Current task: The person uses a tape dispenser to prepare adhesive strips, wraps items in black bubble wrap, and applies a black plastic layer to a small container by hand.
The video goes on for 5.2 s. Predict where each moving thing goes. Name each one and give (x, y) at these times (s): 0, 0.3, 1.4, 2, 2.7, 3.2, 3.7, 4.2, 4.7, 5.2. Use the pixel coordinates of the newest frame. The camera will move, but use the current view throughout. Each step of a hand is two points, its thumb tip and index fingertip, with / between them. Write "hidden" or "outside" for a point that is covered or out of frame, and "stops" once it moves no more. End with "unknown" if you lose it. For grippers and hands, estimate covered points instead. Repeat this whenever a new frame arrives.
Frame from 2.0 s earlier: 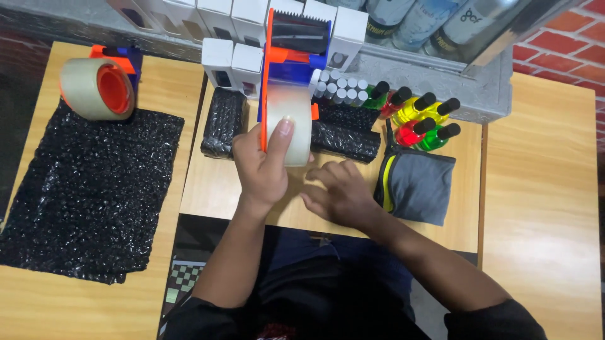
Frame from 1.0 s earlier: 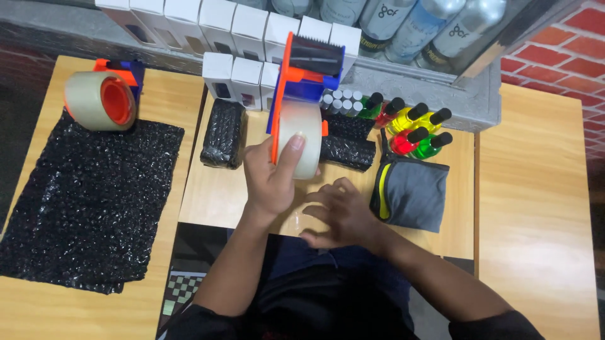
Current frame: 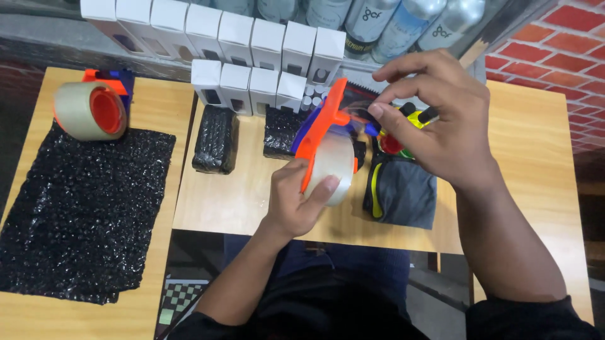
orange and blue tape dispenser with clear tape: (330, 142) (344, 147) (349, 157) (357, 163) (359, 164) (354, 157) (358, 165) (359, 170) (368, 172) (366, 168)
clear tape strip: hidden hidden hidden hidden (378, 115) (376, 116) (375, 116) (383, 123) (391, 130) (384, 122)
left hand: (333, 179)/(306, 195) (347, 185)/(343, 193) (352, 182)/(337, 208) (361, 191)/(344, 212) (367, 194)/(355, 211) (354, 198)/(341, 206) (364, 204)/(356, 206) (356, 197)/(365, 188) (358, 199)/(370, 195) (356, 206)/(356, 210)
right hand: (373, 97)/(382, 102) (382, 101)/(390, 97) (362, 142)/(364, 123) (378, 119)/(386, 121) (383, 96)/(396, 103) (381, 112)/(389, 114) (386, 100)/(397, 106) (380, 119)/(392, 124) (395, 105)/(409, 109) (389, 102)/(403, 104)

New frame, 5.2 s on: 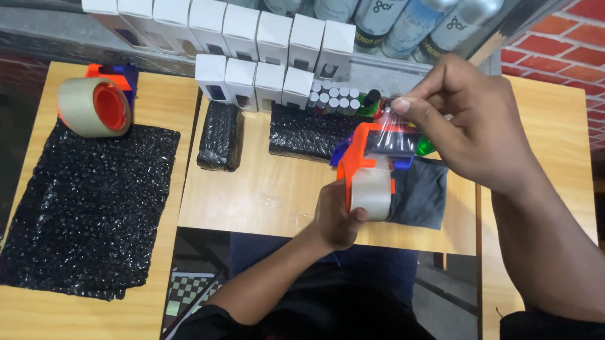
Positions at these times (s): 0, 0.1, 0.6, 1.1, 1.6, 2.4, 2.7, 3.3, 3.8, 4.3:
orange and blue tape dispenser with clear tape: (373, 169) (374, 167) (373, 171) (376, 183) (369, 181) (271, 128) (259, 124) (255, 128) (261, 125) (267, 122)
clear tape strip: (393, 123) (396, 119) (400, 116) (389, 134) (379, 133) (351, 152) hidden hidden hidden hidden
left hand: (362, 209)/(362, 211) (369, 211)/(366, 213) (370, 204)/(365, 206) (371, 218)/(373, 205) (362, 216)/(367, 205) (281, 166)/(306, 169) (271, 154)/(295, 168) (274, 155)/(290, 169) (277, 152)/(296, 162) (281, 150)/(298, 166)
right hand: (400, 102)/(414, 104) (402, 100)/(416, 104) (404, 98)/(421, 101) (383, 118)/(395, 122) (375, 120)/(390, 130) (359, 139)/(358, 140) (315, 173)/(320, 174) (305, 199)/(315, 191) (307, 212)/(314, 190) (307, 189)/(314, 177)

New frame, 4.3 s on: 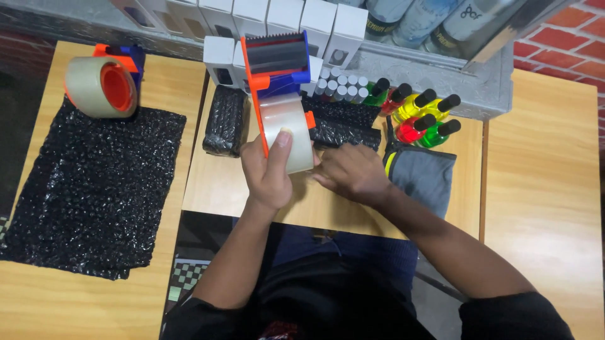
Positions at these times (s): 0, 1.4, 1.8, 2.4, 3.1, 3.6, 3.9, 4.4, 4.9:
orange and blue tape dispenser with clear tape: (282, 102) (163, 103) (158, 105) (161, 110) (171, 105) stops
clear tape strip: hidden (361, 140) (338, 145) (323, 145) (339, 138) (358, 145) (363, 158) (346, 129) (365, 146)
left hand: (292, 135)/(308, 152) (177, 117)/(185, 135) (148, 95)/(160, 111) (137, 82)/(154, 114) (146, 84)/(131, 89) (338, 154)/(344, 154) (344, 155)/(340, 170) (321, 150)/(320, 162) (331, 158)/(328, 166)
right hand: (314, 179)/(320, 167) (368, 127)/(327, 136) (344, 132)/(308, 143) (331, 131)/(301, 143) (351, 126)/(325, 143) (378, 133)/(347, 140) (387, 153)/(338, 123) (431, 136)/(407, 110) (389, 130)/(388, 129)

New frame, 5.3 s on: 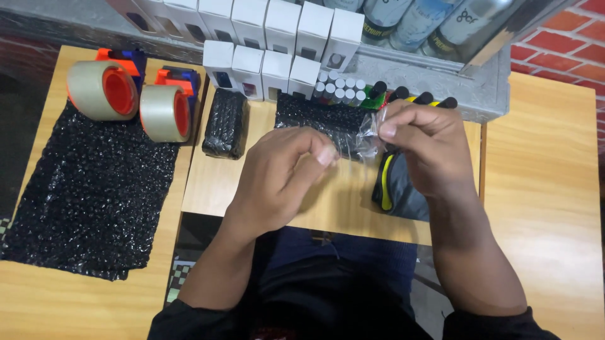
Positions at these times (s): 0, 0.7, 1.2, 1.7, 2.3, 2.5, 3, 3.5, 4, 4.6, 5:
clear tape strip: (359, 140) (367, 149) (356, 154) (351, 181) (294, 151) (306, 141) (308, 127) (313, 126) (315, 121) (310, 122) (309, 122)
clear tape strip: hidden hidden hidden hidden (434, 165) (401, 168) (316, 196) (294, 201) (294, 200) (295, 205) (295, 208)
left hand: (324, 153)/(329, 166) (345, 144)/(350, 167) (331, 146)/(316, 181) (338, 161)/(307, 188) (282, 128)/(266, 170) (287, 122)/(300, 148) (286, 107)/(299, 132) (294, 108)/(307, 132) (296, 107)/(308, 129) (292, 103)/(304, 127) (289, 104)/(303, 129)
right hand: (381, 130)/(382, 137) (388, 137)/(389, 134) (394, 163)/(383, 142) (376, 163)/(368, 141) (470, 169)/(467, 168) (414, 148)/(413, 147) (315, 187)/(314, 191) (293, 201)/(296, 199) (292, 204)/(294, 195) (304, 202)/(306, 198) (298, 212)/(304, 213)

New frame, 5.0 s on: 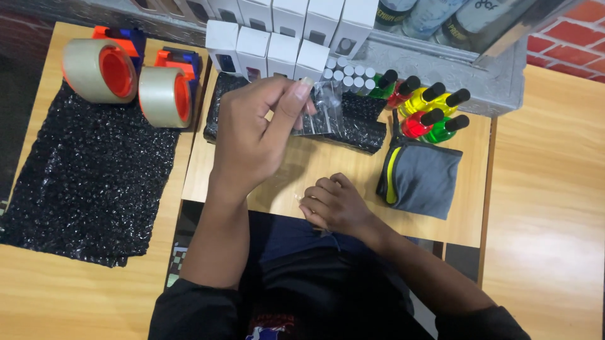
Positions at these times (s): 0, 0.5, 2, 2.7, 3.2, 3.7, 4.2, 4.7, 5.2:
black bubble wrap sheet: (342, 119) (342, 119) (342, 119) (342, 119) (338, 113) (333, 114) (333, 114) (326, 116) (344, 112)
clear tape strip: (320, 110) (336, 113) (333, 198) (336, 202) (338, 205) (338, 205) hidden hidden hidden
left hand: (302, 88)/(314, 116) (322, 93)/(325, 120) (320, 122)/(323, 110) (320, 117)/(319, 103) (295, 105)/(277, 91) (309, 120)/(290, 96) (309, 127)/(296, 101) (302, 150)/(290, 145) (314, 133)/(328, 123)
right hand: (302, 203)/(307, 203) (319, 203)/(319, 185) (334, 199)/(339, 199) (327, 226)/(332, 205) (380, 148)/(406, 121) (371, 144)/(391, 121) (339, 152)/(347, 111) (337, 149)/(339, 112) (339, 154)/(343, 122)

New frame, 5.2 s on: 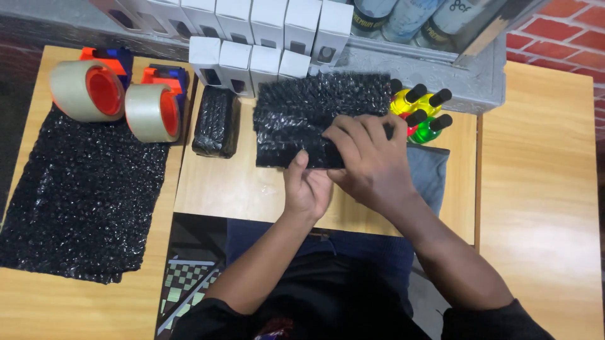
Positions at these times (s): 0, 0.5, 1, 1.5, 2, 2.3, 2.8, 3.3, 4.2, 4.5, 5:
black bubble wrap sheet: (321, 121) (315, 116) (334, 106) (326, 98) (316, 112) (316, 131) (312, 132) (311, 127) (314, 108) stops
small white box: hidden hidden hidden hidden (319, 130) (314, 140) (307, 143) (307, 143) (307, 143) hidden hidden
left hand: (298, 142)/(312, 131) (294, 145)/(292, 127) (331, 147)/(321, 116) (299, 135)/(281, 92) (291, 144)/(278, 100) (292, 139)/(285, 101) (285, 111)/(265, 88) (305, 200)/(302, 170) (284, 139)/(285, 137) (283, 135)/(282, 132) (287, 139)/(287, 134)
right hand: (323, 161)/(325, 130) (394, 142)/(426, 115) (354, 143)/(361, 123) (329, 147)/(346, 126) (328, 151)/(345, 125) (336, 152)/(362, 133) (320, 205)/(319, 175) (331, 207)/(333, 187) (344, 146)/(346, 138) (341, 141)/(342, 134) (344, 139)/(350, 125)

